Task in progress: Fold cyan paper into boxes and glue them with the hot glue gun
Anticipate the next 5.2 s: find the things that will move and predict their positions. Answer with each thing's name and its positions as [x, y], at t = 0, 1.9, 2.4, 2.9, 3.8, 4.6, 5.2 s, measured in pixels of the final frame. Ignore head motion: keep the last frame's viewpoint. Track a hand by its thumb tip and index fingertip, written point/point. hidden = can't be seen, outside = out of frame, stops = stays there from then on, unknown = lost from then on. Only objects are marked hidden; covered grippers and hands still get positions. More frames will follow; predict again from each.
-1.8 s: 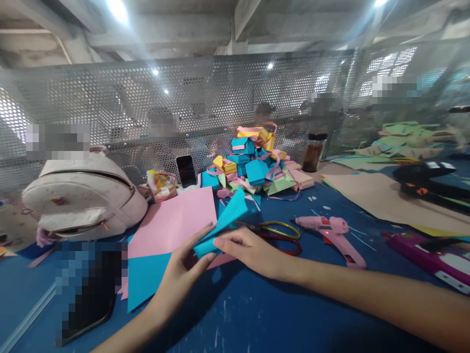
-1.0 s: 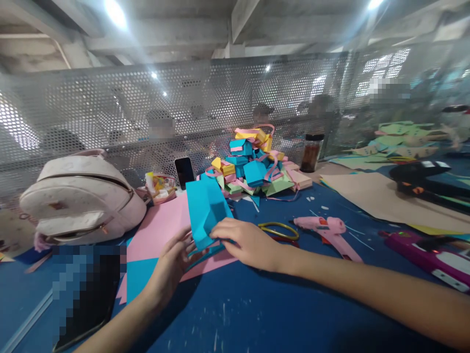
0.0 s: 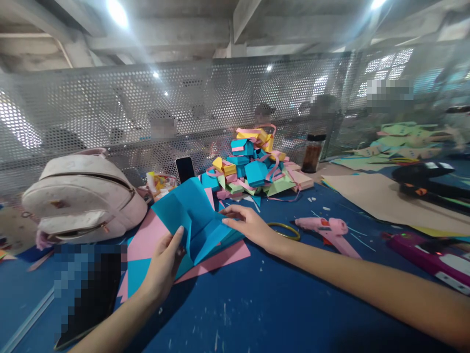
folded cyan paper box: [197, 222] [215, 279] [187, 249] [193, 282] [224, 266] [212, 249] [203, 249]
left hand: [186, 226]/[182, 242] [217, 265]/[217, 252] [188, 233]/[194, 231] [203, 256]/[203, 253] [209, 261]/[217, 235] [203, 257]/[214, 237] [205, 256]/[207, 232]
right hand: [222, 219]/[220, 216] [218, 273]/[210, 251] [223, 238]/[202, 223] [217, 292]/[223, 288] [211, 255]/[219, 260] [218, 257]/[218, 262] [220, 248]/[216, 252]

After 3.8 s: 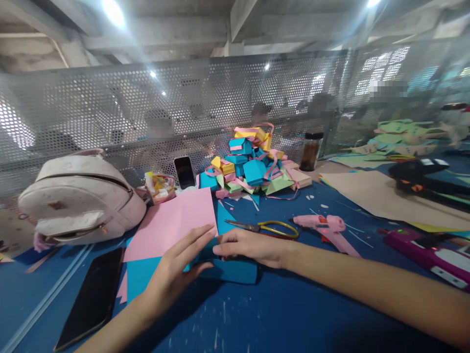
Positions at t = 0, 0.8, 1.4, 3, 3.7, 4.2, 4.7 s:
folded cyan paper box: [223, 265] [211, 248] [203, 249] [214, 265] [217, 262] [206, 248] [199, 252]
pink hot glue gun: [328, 229] [328, 229] [328, 229] [328, 229] [328, 229] [316, 219] [252, 263]
left hand: [208, 261]/[216, 234] [202, 257]/[212, 236] [204, 255]/[206, 231] [211, 275]/[215, 249] [202, 267]/[209, 244] [188, 258]/[197, 235] [193, 259]/[198, 234]
right hand: [210, 254]/[218, 259] [217, 256]/[217, 261] [219, 247]/[215, 251] [228, 258]/[222, 260] [346, 246]/[352, 241] [308, 233]/[314, 249] [248, 281]/[244, 279]

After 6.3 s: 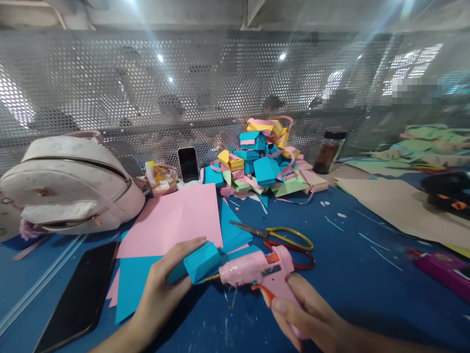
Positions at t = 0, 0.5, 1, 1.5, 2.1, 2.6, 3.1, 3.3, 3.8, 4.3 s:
folded cyan paper box: [204, 263] [207, 265] [204, 263] [201, 259] [199, 257] [196, 256] stops
pink hot glue gun: [267, 273] [265, 277] [269, 272] [273, 267] [276, 263] [278, 261] [278, 261] [278, 261] [278, 265] [280, 270]
left hand: [199, 271]/[204, 244] [203, 271]/[208, 244] [200, 269]/[205, 243] [198, 264]/[201, 239] [192, 264]/[199, 237] [186, 263]/[196, 235] stops
right hand: [270, 293]/[278, 314] [271, 297]/[277, 315] [272, 292]/[277, 311] [275, 286]/[287, 313] [279, 282]/[294, 317] [278, 280]/[295, 316] [278, 279]/[297, 318] [277, 280]/[296, 314] [277, 282]/[272, 291] [275, 291]/[268, 296]

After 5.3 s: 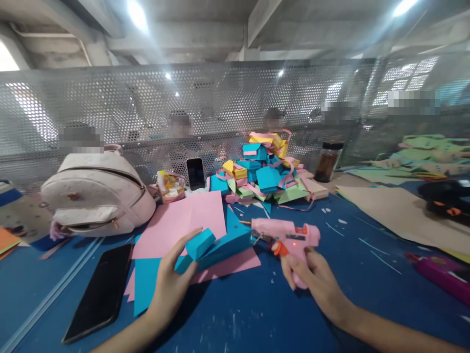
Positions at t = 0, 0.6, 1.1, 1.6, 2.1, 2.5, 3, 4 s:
folded cyan paper box: [210, 247] [210, 247] [213, 247] [213, 247] [212, 248] [216, 256] [223, 274] [227, 278]
pink hot glue gun: [292, 239] [342, 232] [377, 259] stops
left hand: [199, 254]/[201, 232] [200, 252]/[200, 234] [204, 251]/[201, 233] [203, 251]/[200, 233] [203, 253]/[203, 232] [207, 262]/[205, 235] [210, 282]/[211, 259] [212, 284]/[218, 271]
right hand: [287, 253]/[289, 279] [328, 234]/[353, 257] [360, 258]/[375, 282] unknown

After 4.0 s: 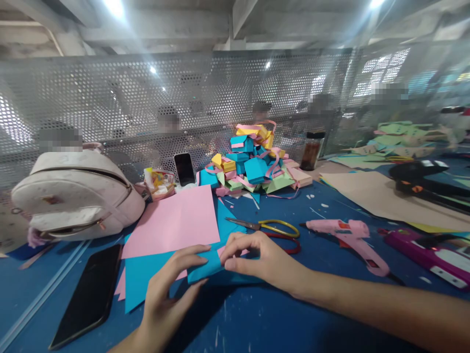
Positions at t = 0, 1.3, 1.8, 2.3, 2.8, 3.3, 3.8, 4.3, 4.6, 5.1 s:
folded cyan paper box: [213, 268] [224, 284] [230, 275] [229, 275] [223, 266] [219, 265] [218, 266] [219, 267] [219, 267] [215, 271]
left hand: [200, 275]/[204, 262] [212, 286]/[222, 278] [204, 280]/[214, 266] [204, 276]/[212, 264] [199, 268]/[205, 256] [204, 274]/[209, 259] [205, 276]/[209, 263] [206, 279]/[211, 266] [189, 257]/[192, 224] [189, 188]/[191, 176]
right hand: [220, 266]/[218, 265] [224, 282]/[232, 285] [224, 268]/[236, 269] [225, 269]/[236, 267] [224, 255]/[230, 245] [227, 265]/[224, 253] [227, 264]/[226, 258] [226, 263]/[227, 262] [226, 260]/[228, 262] [224, 270]/[226, 270]

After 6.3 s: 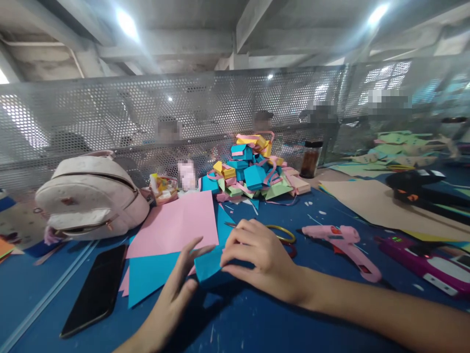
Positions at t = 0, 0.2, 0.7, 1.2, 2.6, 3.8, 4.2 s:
left hand: [197, 275]/[200, 239] [211, 287]/[207, 248] [207, 284]/[209, 256] [207, 282]/[209, 257] [204, 278]/[207, 256] [211, 291]/[211, 261] [209, 286]/[212, 261]
right hand: [221, 264]/[223, 267] [221, 267]/[222, 268] [223, 262]/[223, 262] [224, 261]/[225, 261] [224, 261]/[227, 256] [220, 266]/[223, 269] [218, 271]/[221, 271]

